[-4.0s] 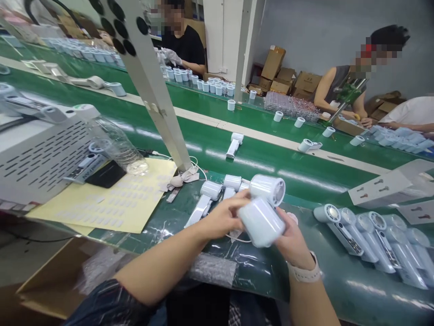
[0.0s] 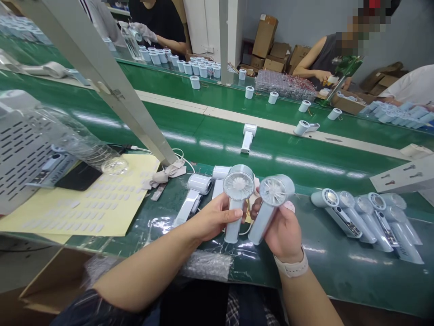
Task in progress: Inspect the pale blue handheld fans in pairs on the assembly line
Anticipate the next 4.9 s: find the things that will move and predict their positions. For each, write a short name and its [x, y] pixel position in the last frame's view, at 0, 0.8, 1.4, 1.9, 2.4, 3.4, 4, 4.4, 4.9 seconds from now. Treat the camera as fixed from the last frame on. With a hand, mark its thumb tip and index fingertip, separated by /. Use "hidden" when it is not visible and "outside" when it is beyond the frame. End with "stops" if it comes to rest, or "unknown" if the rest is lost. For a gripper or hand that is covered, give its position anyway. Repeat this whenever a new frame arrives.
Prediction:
pale blue handheld fan: [236, 201] [249, 202] [243, 206] [234, 211] [227, 218] hidden [303, 203] [287, 207] [287, 207]
pale blue handheld fan: [269, 206] [279, 208] [277, 209] [270, 224] [267, 223] [275, 239] [339, 204] [316, 206] [316, 206]
pale blue handheld fan: [193, 197] [193, 197] [193, 197] [193, 197] [193, 197] [193, 197] [193, 197] [190, 163] [197, 173]
pale blue handheld fan: [248, 137] [248, 137] [248, 137] [248, 137] [248, 137] [248, 137] [248, 137] [267, 137] [137, 185]
left hand: [243, 213]/[247, 205] [243, 205]/[247, 187] [245, 205]/[251, 190] [237, 197]/[243, 193] [242, 203]/[246, 192] [255, 245]/[242, 198] [208, 189]/[203, 165] [192, 151]/[191, 154] [195, 171]/[214, 162]
right hand: [279, 198]/[263, 200] [289, 198]/[277, 192] [284, 197]/[276, 191] [261, 226]/[272, 205] [257, 219]/[268, 196] [276, 245]/[271, 186] [287, 183]/[293, 167] [265, 148]/[266, 146] [253, 190]/[253, 179]

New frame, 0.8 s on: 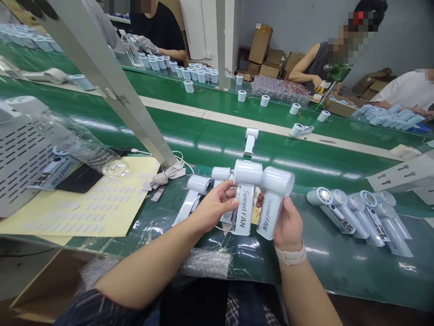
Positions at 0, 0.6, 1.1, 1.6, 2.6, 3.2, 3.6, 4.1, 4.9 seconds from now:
pale blue handheld fan: [245, 195] [240, 196] [232, 202] [226, 206] [240, 255] [295, 198] [282, 201] stops
pale blue handheld fan: [273, 201] [272, 202] [265, 214] [263, 213] [267, 222] [329, 200] [309, 202] stops
pale blue handheld fan: [192, 197] [192, 197] [192, 197] [192, 197] [192, 197] [192, 198] [190, 163] [196, 173] [188, 176]
pale blue handheld fan: [250, 140] [250, 140] [250, 140] [250, 140] [250, 140] [250, 140] [261, 138] [145, 174] [149, 172]
white wiping cloth: [250, 185] [250, 185] [250, 185] [250, 185] [250, 185] [250, 185] [250, 185] [249, 194] [264, 199]
white charging cable: [205, 224] [205, 224] [205, 224] [205, 224] [205, 224] [205, 224] [205, 224] [205, 224] [198, 252]
left hand: [241, 202]/[245, 186] [243, 202]/[249, 189] [235, 195]/[240, 191] [240, 201]/[244, 190] [252, 237]/[240, 194] [207, 190]/[202, 166] [192, 153]/[191, 156] [196, 171]/[213, 163] [169, 170]/[208, 176]
right hand: [284, 195]/[273, 190] [279, 195]/[272, 189] [258, 221]/[267, 201] [254, 215]/[264, 193] [271, 236]/[268, 184] [283, 183]/[289, 167] [261, 149]/[263, 148] [251, 190]/[251, 179] [223, 219]/[226, 217]

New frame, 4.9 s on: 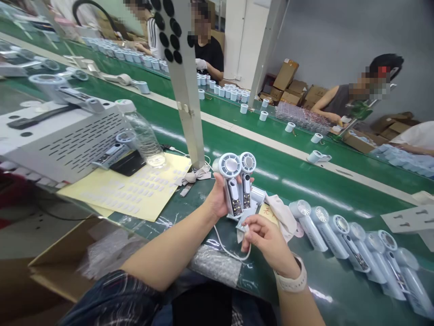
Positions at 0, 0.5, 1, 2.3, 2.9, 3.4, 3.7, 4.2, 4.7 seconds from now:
pale blue handheld fan: [231, 182] [231, 187] [224, 185] [239, 192] [257, 200] [255, 204] [251, 205] [246, 205] [259, 226]
pale blue handheld fan: [247, 177] [239, 178] [240, 177] [236, 186] [255, 179] [259, 182] [258, 202] [262, 201] [286, 226]
white charging cable: [227, 250] [223, 242] [225, 235] [217, 193] [218, 200] stops
left hand: [216, 174]/[239, 185] [215, 185]/[240, 193] [205, 178]/[234, 191] [234, 183]/[248, 188] [259, 210]/[257, 202] [259, 208]/[262, 200] [248, 194]/[260, 208] [236, 184]/[253, 215] [249, 207]/[256, 238]
right hand: [245, 226]/[244, 226] [244, 220]/[241, 235] [247, 219]/[244, 232] [267, 212]/[269, 208] [258, 221]/[253, 228] [263, 221]/[260, 233] [277, 215]/[273, 218] [288, 212]/[286, 214] [281, 216]/[275, 202]

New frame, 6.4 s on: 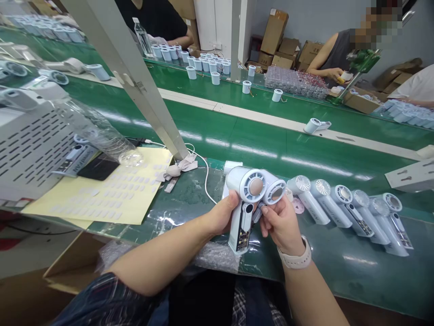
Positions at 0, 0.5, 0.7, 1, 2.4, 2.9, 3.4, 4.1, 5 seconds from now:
pale blue handheld fan: [245, 207] [245, 207] [245, 207] [244, 208] [243, 206] [233, 195] [232, 193] [228, 195] [222, 191]
pale blue handheld fan: [269, 196] [269, 196] [269, 196] [268, 196] [264, 187] [256, 196] [254, 193] [252, 197] [246, 191]
white charging cable: [206, 187] [206, 187] [207, 187] [206, 188] [210, 188] [208, 184] [208, 184] [208, 179] [205, 185]
left hand: [228, 191]/[250, 215] [229, 192]/[246, 215] [230, 190]/[247, 216] [228, 191]/[246, 216] [247, 215]/[262, 216] [217, 172]/[243, 205] [214, 170]/[240, 201] [212, 169]/[235, 205] [202, 165]/[230, 199]
right hand: [260, 204]/[267, 197] [261, 205]/[269, 199] [262, 205]/[267, 197] [262, 204]/[268, 200] [264, 199]/[263, 207] [278, 202]/[274, 210] [264, 209]/[261, 216] [283, 194]/[286, 200] [259, 199]/[254, 204]

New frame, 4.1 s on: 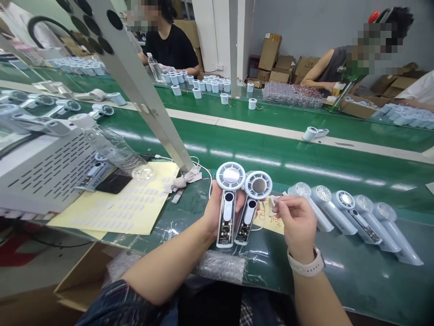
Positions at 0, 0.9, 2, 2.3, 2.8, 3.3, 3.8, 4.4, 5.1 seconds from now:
pale blue handheld fan: [229, 203] [223, 200] [231, 182] [242, 191] [245, 196] [240, 190] [243, 191] [244, 191] [249, 196]
pale blue handheld fan: [252, 205] [245, 199] [278, 188] [276, 192] [275, 193] [273, 196] [273, 197] [274, 196] [277, 204]
left hand: [214, 179]/[236, 213] [205, 176]/[231, 207] [233, 184]/[245, 184] [250, 208]/[250, 200] [252, 216]/[254, 208] [246, 202]/[247, 196] [250, 202]/[252, 198] [253, 201]/[249, 192] [242, 203]/[247, 189]
right hand: [281, 200]/[285, 206] [259, 207]/[255, 212] [275, 205]/[268, 197] [269, 206]/[265, 196] [267, 208]/[265, 196] [270, 203]/[265, 201] [269, 204]/[264, 199] [271, 200]/[265, 196] [286, 200]/[271, 196]

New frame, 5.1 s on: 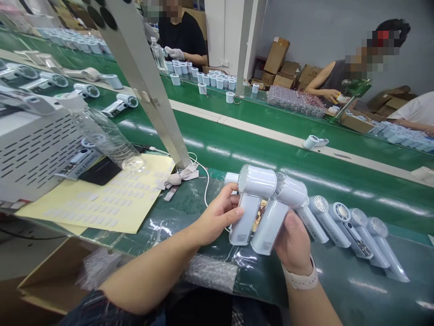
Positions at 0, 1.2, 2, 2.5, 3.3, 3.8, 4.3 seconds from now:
pale blue handheld fan: [250, 203] [255, 199] [254, 198] [245, 225] [234, 225] [234, 227] [237, 198]
pale blue handheld fan: [278, 213] [282, 209] [283, 210] [280, 230] [288, 236] [270, 225] [258, 224]
left hand: [244, 210]/[248, 194] [250, 206]/[251, 190] [251, 208]/[255, 192] [247, 226]/[250, 207] [236, 210]/[235, 182] [220, 193]/[239, 192] [226, 200]/[239, 177]
right hand: [288, 210]/[272, 203] [291, 201]/[288, 188] [283, 213]/[285, 191] [263, 239]/[278, 211] [305, 229]/[291, 199] [275, 215]/[277, 194] [259, 235]/[272, 192]

